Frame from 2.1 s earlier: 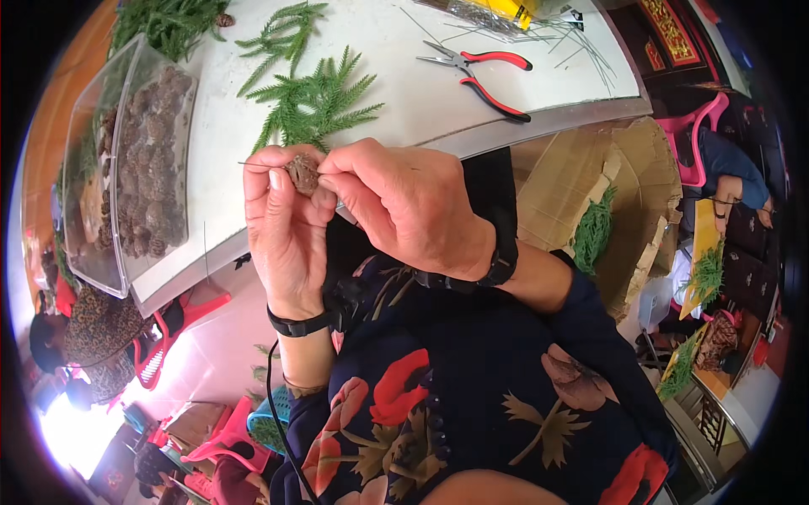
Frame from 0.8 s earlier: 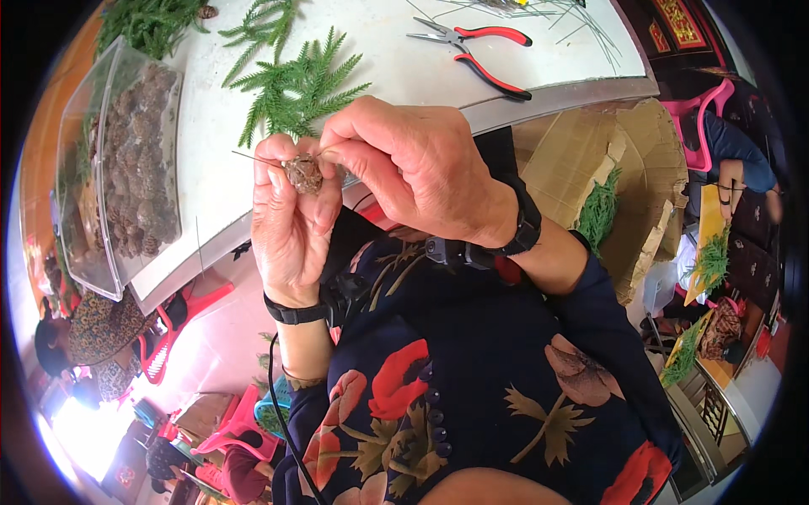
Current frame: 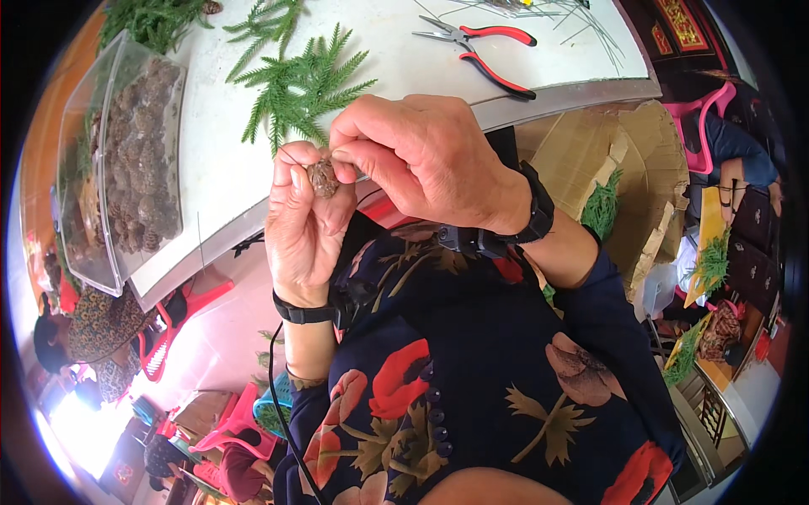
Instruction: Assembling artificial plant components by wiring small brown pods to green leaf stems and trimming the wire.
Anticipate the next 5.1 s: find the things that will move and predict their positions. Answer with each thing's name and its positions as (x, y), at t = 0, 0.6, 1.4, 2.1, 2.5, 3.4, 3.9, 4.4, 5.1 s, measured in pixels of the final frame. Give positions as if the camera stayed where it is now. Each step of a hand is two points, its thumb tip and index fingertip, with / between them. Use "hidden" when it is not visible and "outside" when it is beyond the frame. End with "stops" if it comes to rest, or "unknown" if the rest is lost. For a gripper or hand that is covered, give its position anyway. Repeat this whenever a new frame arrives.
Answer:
small brown pine cone: (322, 178) (337, 173) (337, 175) (324, 177) (332, 180) (351, 180) (347, 179) (343, 172) (376, 154)
thin metal wire: (316, 162) (323, 158) (331, 154) (332, 134) (339, 150) (364, 166) (365, 142) (357, 129) (381, 113)
left hand: (280, 171)/(307, 157) (324, 165)/(332, 161) (320, 163)/(310, 138) (316, 165)/(335, 170) (322, 162)/(341, 167) (367, 174)/(366, 176) (367, 174)/(363, 166) (365, 166)/(353, 154) (336, 152)/(328, 141)
right hand: (350, 148)/(353, 148) (320, 152)/(318, 144) (324, 143)/(317, 134) (357, 148)/(346, 120) (359, 152)/(343, 150) (382, 168)/(377, 158) (399, 144)/(371, 136) (378, 139)/(375, 123) (396, 128)/(385, 130)

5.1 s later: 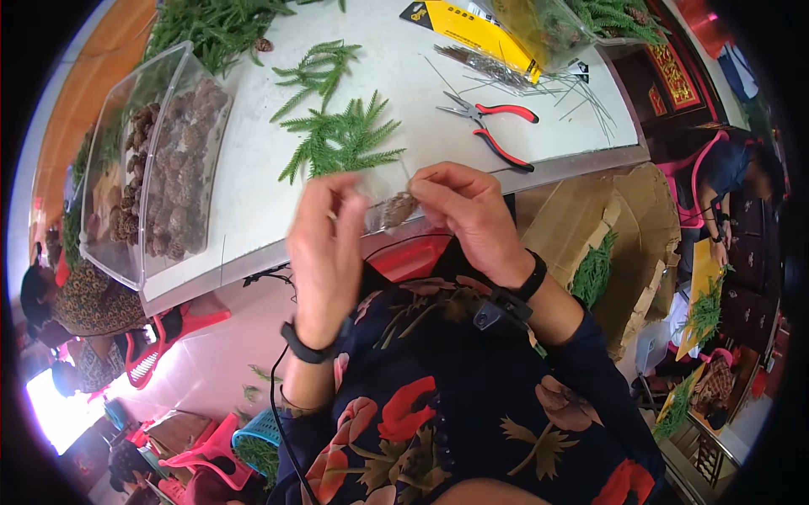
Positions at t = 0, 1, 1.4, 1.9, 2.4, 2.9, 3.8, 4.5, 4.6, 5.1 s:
small brown pine cone: (398, 210) (418, 221) (436, 201) (368, 199) (368, 208) (363, 205) (383, 212) hidden hidden hidden
green leaf sprig: (329, 149) (314, 195) (326, 190) (331, 187) (340, 185) (349, 189) (392, 191) (392, 193) (395, 192) (406, 221)
thin metal wire: (406, 175) (419, 180) (445, 154) hidden hidden hidden hidden (372, 171) (378, 171) hidden
left hand: (364, 203)/(358, 193) (289, 147)/(270, 135) (292, 163)/(264, 149) (321, 172)/(287, 154) (325, 174)/(310, 159) (345, 181)/(338, 167) (363, 194)/(369, 187) (383, 206)/(380, 198) (384, 202)/(382, 200) (393, 205)/(389, 210)
right hand: (417, 190)/(407, 190) (438, 196)/(428, 200) (458, 172)/(446, 178) (378, 179)/(386, 178) (378, 187)/(388, 184) (379, 182)/(387, 179) (381, 223)/(397, 199) (393, 223)/(405, 208) (393, 222)/(405, 206) (404, 190)/(406, 184)

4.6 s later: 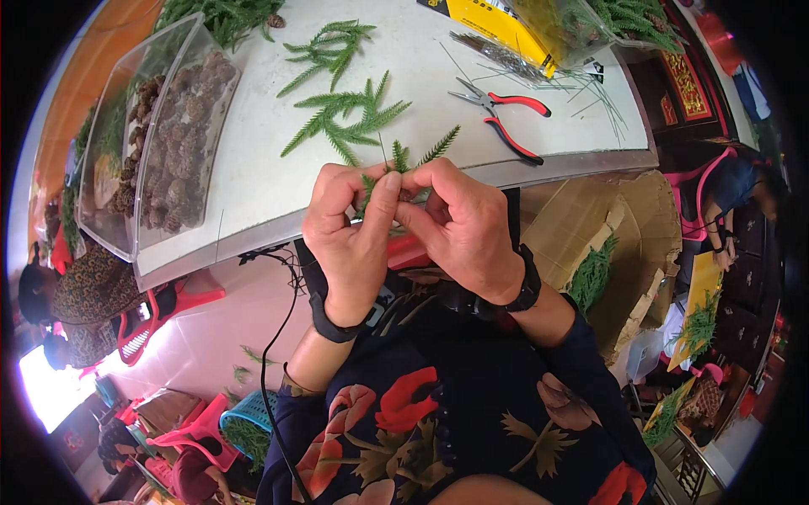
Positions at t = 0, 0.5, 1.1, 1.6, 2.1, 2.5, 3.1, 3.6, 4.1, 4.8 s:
green leaf sprig: (398, 174) (408, 205) (416, 215) (413, 231) (413, 238) (409, 223) (395, 227) (399, 224) (401, 262) (387, 218)
red and black pliers: (494, 109) (494, 109) (494, 109) (494, 109) (494, 109) (494, 109) (499, 114) (501, 110) (460, 178) (450, 187)
thin metal wire: (383, 151) hidden hidden hidden hidden (408, 177) (381, 169) (384, 167) (395, 178) (393, 174)
left hand: (387, 184)/(385, 182) (396, 188)/(391, 193) (412, 200)/(416, 196) (409, 197)/(413, 191) (416, 209)/(418, 205) (404, 202)/(402, 186) (388, 186)/(387, 179) (399, 190)/(391, 178) (385, 206)/(393, 199) (396, 196)/(392, 185)
right hand: (394, 204)/(408, 189) (408, 173)/(411, 167) (417, 179)/(422, 180) (431, 188)/(424, 184) (428, 187)/(422, 186) (430, 177)/(429, 160) (494, 169)/(495, 93) (519, 137)/(513, 105) (481, 186)/(444, 164) (473, 208)/(463, 186)

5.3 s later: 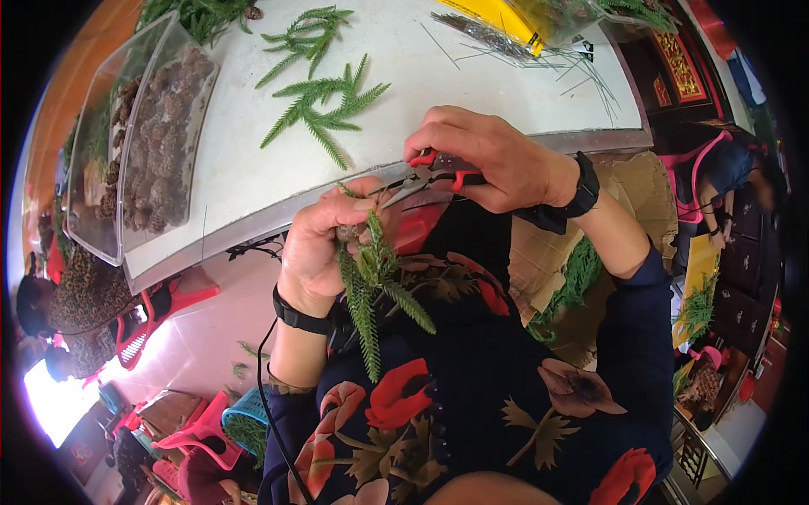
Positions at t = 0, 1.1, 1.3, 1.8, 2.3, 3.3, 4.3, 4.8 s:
small brown pine cone: (350, 231) (348, 229) (350, 228) (352, 225) hidden hidden hidden (345, 196)
green leaf sprig: (374, 271) (381, 255) (369, 209) (379, 261) (371, 214) (371, 219) (387, 225) (375, 208)
red and black pliers: (436, 175) (436, 164) (429, 170) (439, 167) (438, 153) (431, 183) (433, 158) (438, 162)
left hand: (362, 200)/(377, 195) (374, 190)/(384, 185) (365, 176)/(363, 169) (369, 194)/(380, 180) (369, 178)/(372, 172) (357, 172)/(362, 164) (374, 182)/(382, 169) (364, 182)/(362, 168)
right hand: (439, 185)/(418, 158) (443, 172)/(435, 149) (444, 195)/(438, 170) (438, 176)/(424, 147) (442, 180)/(448, 162) (430, 209)/(440, 187) (463, 149)/(472, 136) (455, 183)/(459, 160)

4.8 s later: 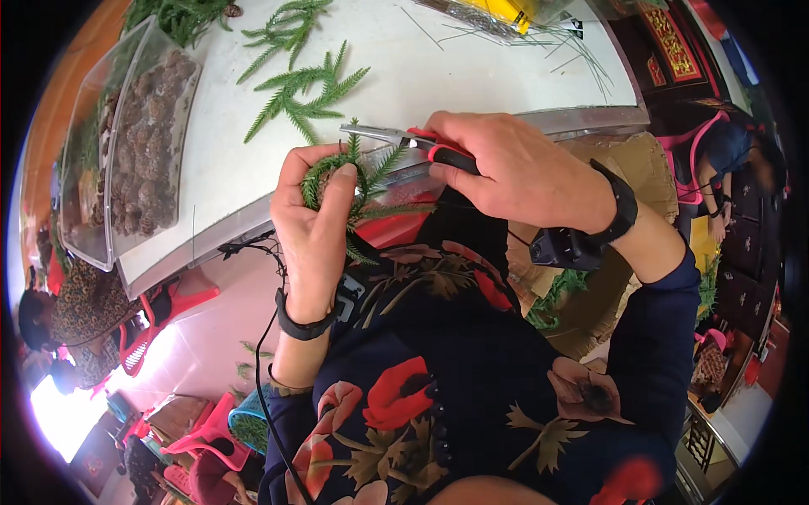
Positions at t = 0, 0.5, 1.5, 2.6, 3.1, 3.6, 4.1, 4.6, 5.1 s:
small brown pine cone: (329, 184) (338, 183) hidden hidden (346, 208) (343, 211) (349, 170) hidden hidden
green leaf sprig: (360, 196) (370, 198) (370, 208) (380, 223) (374, 246) (373, 252) (372, 212) hidden hidden
red and black pliers: (421, 143) (427, 160) (423, 159) (433, 169) (426, 173) (423, 176) (441, 156) hidden outside
left hand: (347, 169)/(345, 155) (355, 167)/(354, 158) (357, 172)/(359, 163) (366, 176)/(368, 155) (353, 177)/(368, 167) (351, 180)/(367, 175) (316, 159)/(348, 148) (302, 160)/(339, 153) (297, 162)/(317, 151)
right hand: (442, 165)/(446, 142) (434, 200)/(427, 189) (431, 192)/(428, 173) (443, 196)/(457, 172) (436, 202)/(440, 173) (436, 201)/(434, 173) (459, 178)/(453, 152) unknown

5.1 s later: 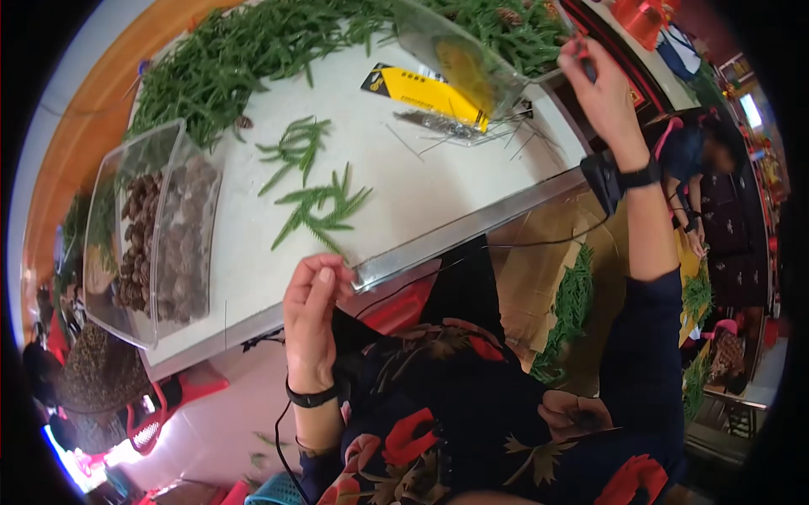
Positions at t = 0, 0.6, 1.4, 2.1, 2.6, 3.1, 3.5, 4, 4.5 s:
red and black pliers: (580, 50) (463, 160) hidden hidden hidden (469, 162) stops
small brown pine cone: (244, 122) (244, 122) (244, 122) (244, 122) (252, 118) (260, 113) (266, 109) (326, 233) (334, 245)
thin metal wire: hidden hidden hidden hidden (399, 85) (428, 175) (418, 187) (355, 226) (357, 243)
left hand: (323, 270)/(335, 260) (326, 248)/(317, 224) (312, 243)/(294, 223) (274, 175)/(263, 166) (247, 124)/(241, 117) (246, 116)/(236, 118) (278, 110)/(273, 102) (324, 239)/(323, 209) (323, 249)/(328, 217)
right hand: (560, 61)/(567, 49) (460, 175)/(467, 149) (418, 115)/(419, 116) (423, 112)/(421, 110) (407, 69)/(404, 76) (438, 160)/(435, 164) (428, 179)/(429, 177) (382, 219)/(376, 213) (378, 242)/(374, 234)

